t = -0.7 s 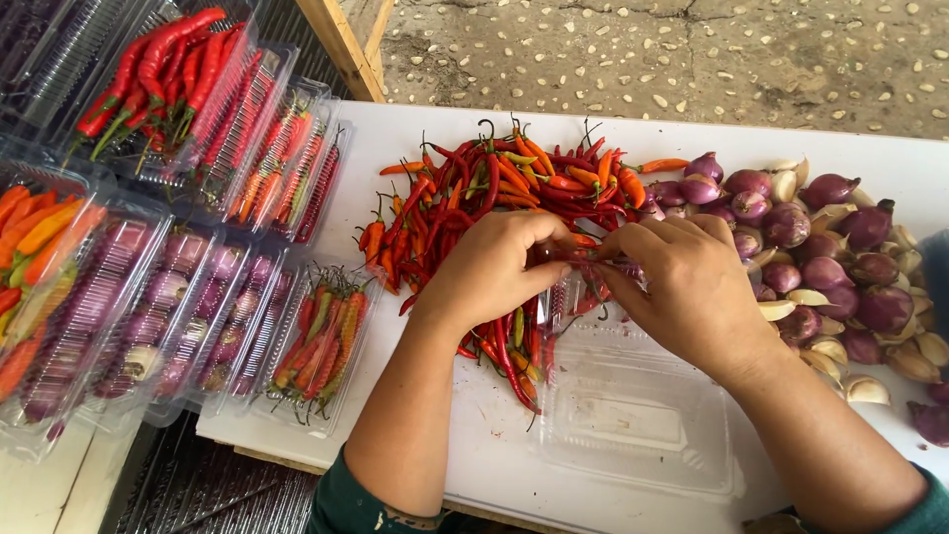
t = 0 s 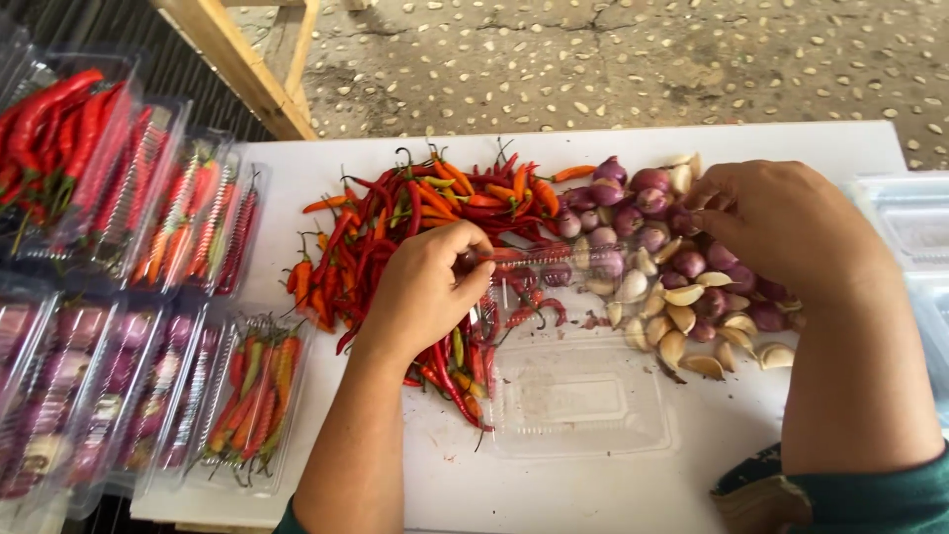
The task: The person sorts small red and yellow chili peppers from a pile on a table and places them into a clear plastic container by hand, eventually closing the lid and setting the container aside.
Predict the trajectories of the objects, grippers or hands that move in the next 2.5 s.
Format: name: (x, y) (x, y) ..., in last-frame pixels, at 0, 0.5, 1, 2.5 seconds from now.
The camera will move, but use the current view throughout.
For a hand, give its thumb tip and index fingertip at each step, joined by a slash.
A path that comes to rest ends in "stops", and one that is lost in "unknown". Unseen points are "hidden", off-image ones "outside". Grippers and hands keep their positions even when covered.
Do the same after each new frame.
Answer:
handful of purple shallots: hidden (691, 214) (643, 275) hidden
right hand: (702, 217)/(694, 204) (694, 234)/(693, 200) (636, 299)/(609, 262) (551, 384)/(513, 377)

